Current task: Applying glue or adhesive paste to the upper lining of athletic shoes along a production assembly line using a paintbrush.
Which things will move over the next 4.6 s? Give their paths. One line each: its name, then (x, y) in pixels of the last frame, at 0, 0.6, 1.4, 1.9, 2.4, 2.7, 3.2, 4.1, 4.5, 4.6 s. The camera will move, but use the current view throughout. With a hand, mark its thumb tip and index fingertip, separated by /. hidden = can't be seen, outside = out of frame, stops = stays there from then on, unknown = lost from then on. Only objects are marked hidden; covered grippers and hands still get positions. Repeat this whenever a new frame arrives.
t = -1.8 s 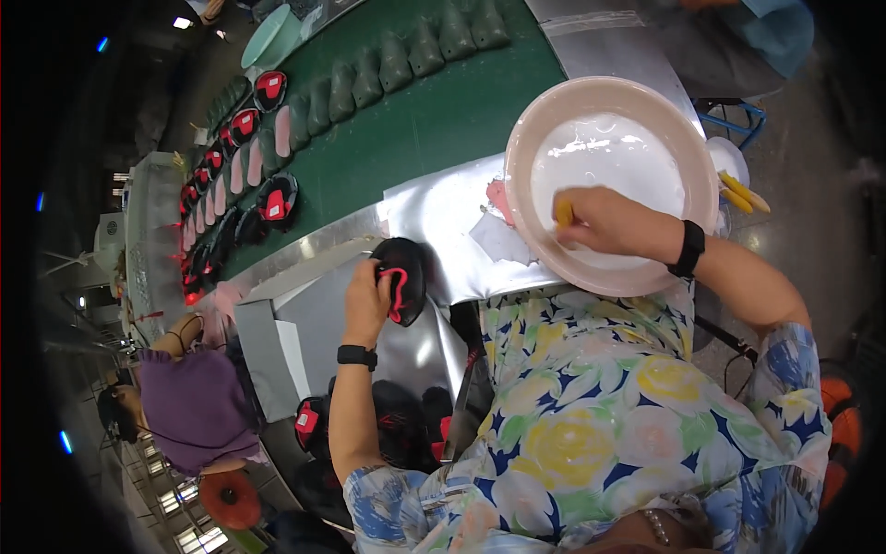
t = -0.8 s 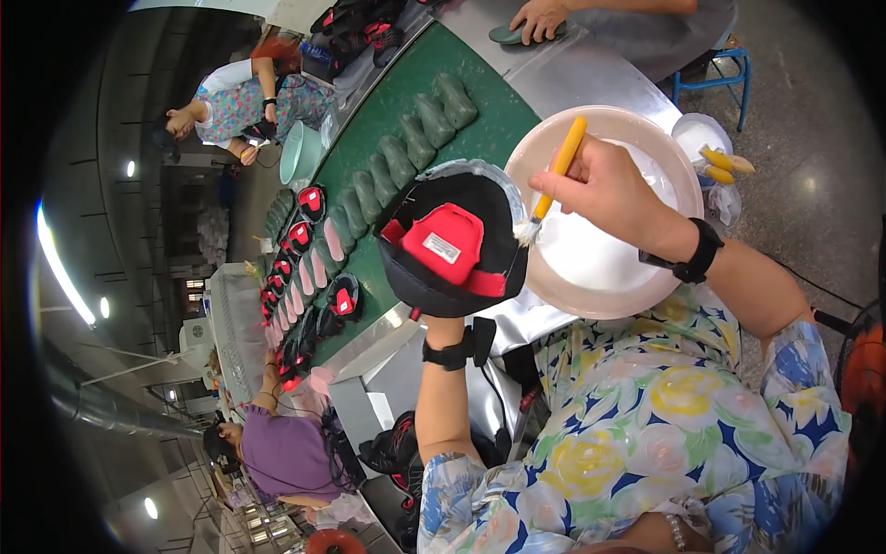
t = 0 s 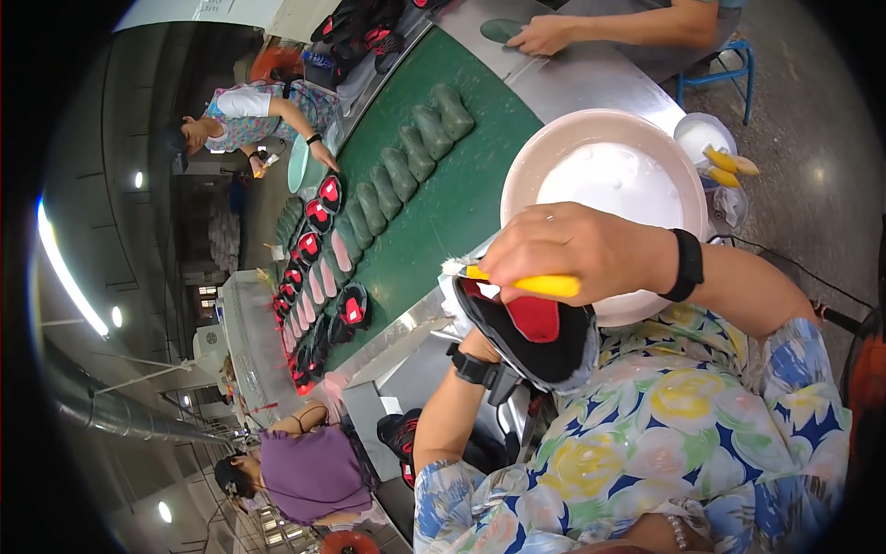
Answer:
yellow-handled paintbrush: (515, 280) (524, 222) (540, 261) (505, 185) (580, 166) (583, 168) (567, 225) (550, 270) (556, 252) (555, 261)
black and red shoe upper: (526, 321) (514, 296) (449, 276) (433, 273) (363, 292) (353, 300) stops
black and red shoe upper: hidden hidden hidden hidden hidden (408, 436) (433, 351) (429, 350) (378, 363) (378, 373)
black and red shoe upper: hidden hidden hidden hidden hidden (434, 433) (449, 370) (455, 357) stops
left hand: (508, 272)/(529, 255) (454, 281)/(483, 252) (445, 269)/(422, 242) (429, 290)/(419, 270) (373, 318)/(361, 318) (418, 412)/(403, 405) (431, 357)/(415, 343) (416, 356)/(402, 336) (366, 374)/(358, 357) (352, 371)/(350, 354)
right hand: (519, 284)/(512, 268) (529, 250)/(533, 224) (540, 279)/(535, 261) (509, 201)/(506, 185) (582, 161)/(581, 151) (584, 159)/(578, 152) (563, 230)/(567, 217) (559, 279)/(557, 265) (562, 270)/(558, 257) (565, 273)/(560, 261)

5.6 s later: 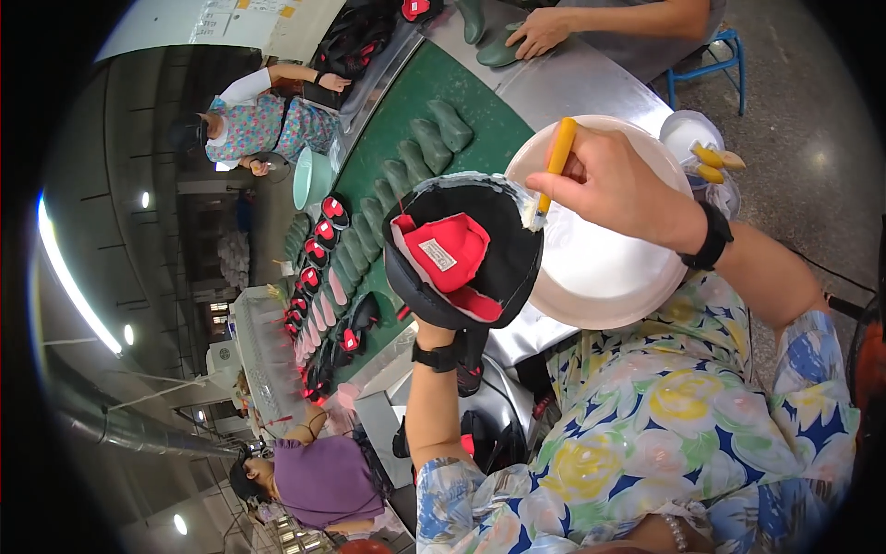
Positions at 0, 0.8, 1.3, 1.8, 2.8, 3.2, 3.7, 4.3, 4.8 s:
yellow-handled paintbrush: (552, 169) (550, 217) (511, 250) (542, 210) (549, 264) (583, 181) (601, 175) (583, 209) (535, 186)
black and red shoe upper: (464, 251) (455, 254) (528, 308) (518, 303) (456, 282) (381, 295) (361, 317) stops
black and red shoe upper: (468, 371) (468, 371) (468, 371) (468, 371) (468, 371) (468, 371) (468, 371) (434, 347) (469, 271)
left hand: (450, 252)/(441, 226) (433, 246)/(422, 221) (511, 272)/(521, 244) (483, 279)/(503, 253) (429, 280)/(411, 263) (387, 307)/(379, 301) (435, 339)/(431, 338) (410, 348)/(409, 322) (456, 273)/(451, 237)
right hand: (537, 185)/(557, 171) (538, 233)/(544, 210) (520, 272)/(516, 252) (539, 233)/(547, 215) (547, 279)/(546, 261) (591, 181)/(583, 169) (599, 172)/(598, 165) (584, 225)/(583, 212) (521, 208)/(538, 188)

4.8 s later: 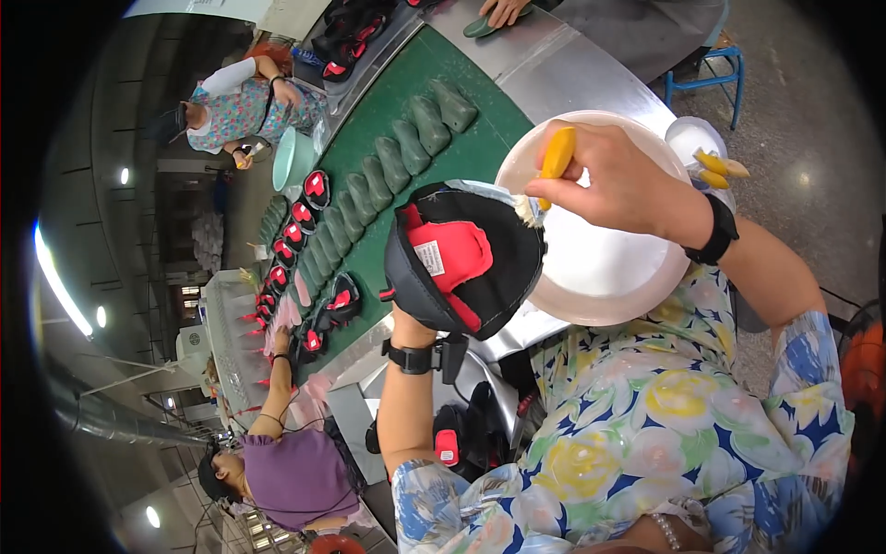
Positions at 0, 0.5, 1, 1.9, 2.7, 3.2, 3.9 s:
yellow-handled paintbrush: (548, 172) (552, 205) (558, 211) (544, 224) (555, 240) (554, 283) (566, 208)
black and red shoe upper: (464, 259) (427, 237) (463, 279) (504, 308) (510, 303) (449, 268) (371, 282)
left hand: (448, 261)/(443, 223) (416, 257)/(385, 234) (445, 254)/(453, 231) (496, 271)/(515, 253) (477, 279)/(489, 249) (417, 265)/(422, 237) (374, 292)/(366, 287)
right hand: (532, 194)/(551, 174) (536, 197)/(549, 204) (550, 233)/(556, 215) (541, 245)/(548, 223) (551, 258)/(547, 240) (546, 299)/(548, 274) (573, 214)/(565, 201)

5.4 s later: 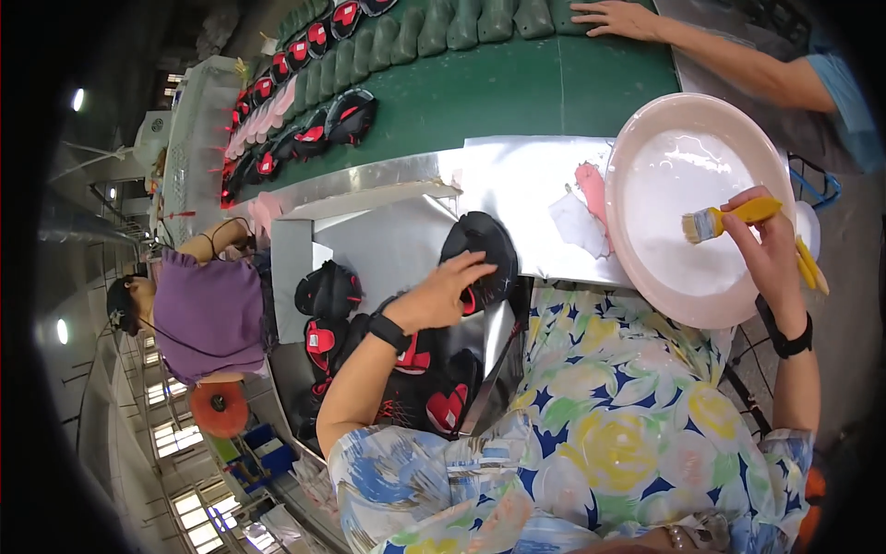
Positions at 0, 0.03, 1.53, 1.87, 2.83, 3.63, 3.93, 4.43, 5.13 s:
yellow-handled paintbrush: (731, 217) (730, 217) (738, 200) (774, 178) (762, 272) (732, 227) (699, 304) (714, 238) (730, 212)
black and red shoe upper: (478, 262) (478, 262) (569, 190) (611, 164) (610, 246) (617, 265) (618, 285) (626, 260) (633, 240)
left hand: (453, 291)/(485, 269) (457, 290)/(487, 269) (536, 150)/(559, 117) (593, 131)/(611, 99) (617, 198)/(634, 172) (624, 217)/(638, 194) (642, 236)/(657, 217) (629, 222)/(643, 200) (605, 188)/(634, 181)
right hand: (730, 220)/(734, 210) (729, 218)/(733, 208) (721, 217)/(731, 198) (754, 186)/(767, 173) (740, 292)/(768, 280) (715, 252)/(723, 229) (707, 312)/(711, 303) (710, 249)/(716, 237) (717, 236)/(726, 214)

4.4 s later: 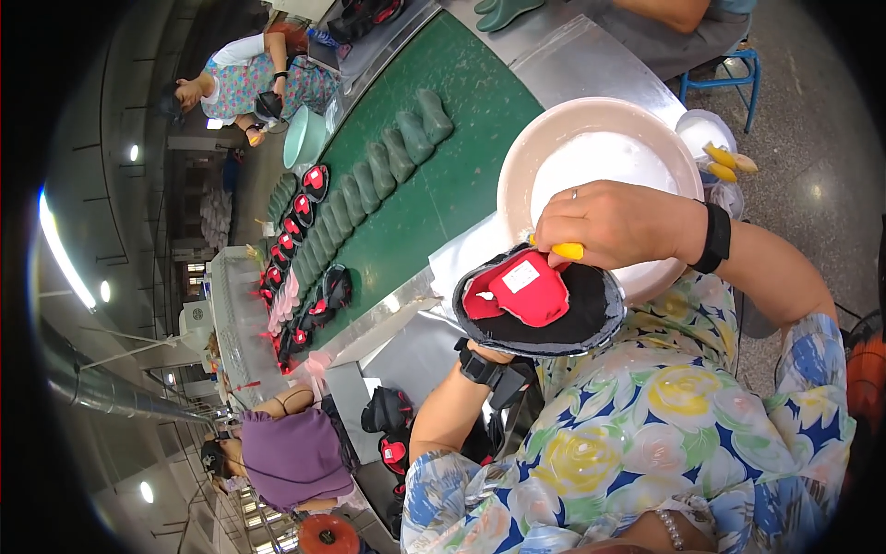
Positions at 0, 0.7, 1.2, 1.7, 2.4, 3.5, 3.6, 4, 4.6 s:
yellow-handled paintbrush: (558, 248) (573, 212) (533, 260) (548, 227) (567, 192) (605, 158) (619, 155) (614, 139) (631, 176)
black and red shoe upper: (539, 299) (534, 281) (535, 290) (535, 274) (524, 274) (387, 253) (370, 263) (342, 281) (342, 281)
black and red shoe upper: hidden hidden hidden hidden hidden (379, 401) (379, 401) (379, 401) (400, 351)
left hand: (522, 271)/(536, 243) (488, 260)/(515, 237) (548, 261)/(565, 242) (533, 255)/(563, 251) (490, 251)/(504, 236) (382, 272)/(377, 265) (366, 276)/(361, 270) (359, 356)/(347, 357) (399, 385)/(399, 366)
right hand: (563, 258)/(557, 247) (572, 240)/(572, 217) (541, 269)/(533, 253) (552, 251)/(552, 233) (556, 225)/(554, 206) (612, 160)/(606, 149) (622, 150)/(619, 139) (614, 127)/(614, 122) (634, 171)/(628, 160)

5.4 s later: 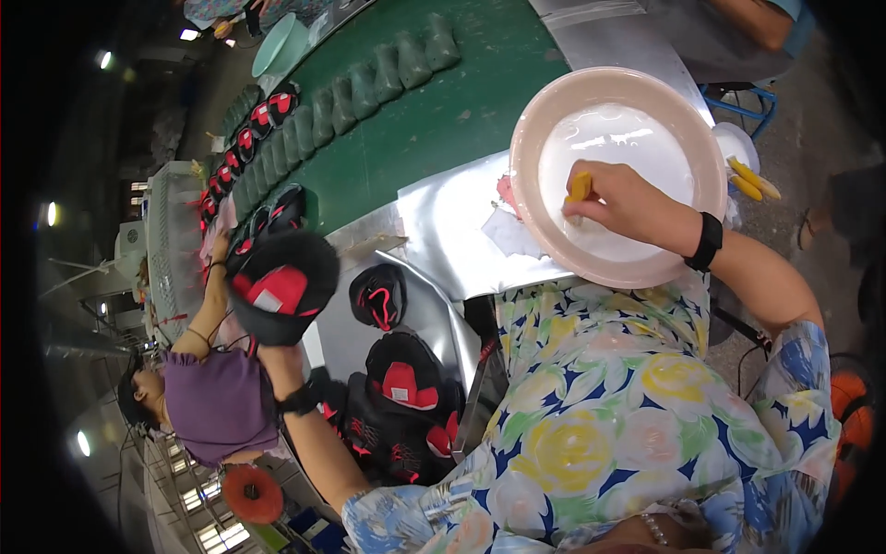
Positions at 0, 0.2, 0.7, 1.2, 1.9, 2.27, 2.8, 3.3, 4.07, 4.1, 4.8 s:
yellow-handled paintbrush: (579, 193) (596, 195) (645, 112) (627, 146) (587, 167) (618, 149) (580, 148) (605, 165) (644, 144) (642, 143) (567, 216)
black and red shoe upper: (282, 285) (395, 237) (488, 160) (503, 141) (542, 246) (559, 223) (538, 231) (509, 204) (293, 200) (289, 202) (275, 211)
black and red shoe upper: (378, 296) (378, 296) (378, 296) (378, 296) (378, 296) (378, 296) (378, 296) (378, 296) (378, 296) (378, 296) (358, 274)
left hand: (289, 298)/(258, 274) (345, 246)/(343, 216) (424, 158)/(436, 131) (447, 164)/(420, 123) (531, 205)/(536, 179) (495, 219)/(523, 162) (477, 196)/(494, 154) (473, 201)/(473, 148) (298, 215)/(287, 208) (295, 219)/(286, 215) (343, 271)/(338, 250)
right hand: (574, 215)/(578, 198) (598, 211)/(597, 194) (623, 124)/(644, 117) (621, 134)/(616, 149) (585, 204)/(592, 175) (609, 164)/(620, 148) (589, 180)/(597, 154) (597, 185)/(602, 161) (647, 135)/(649, 128) (646, 134)/(648, 128) (572, 220)/(579, 209)

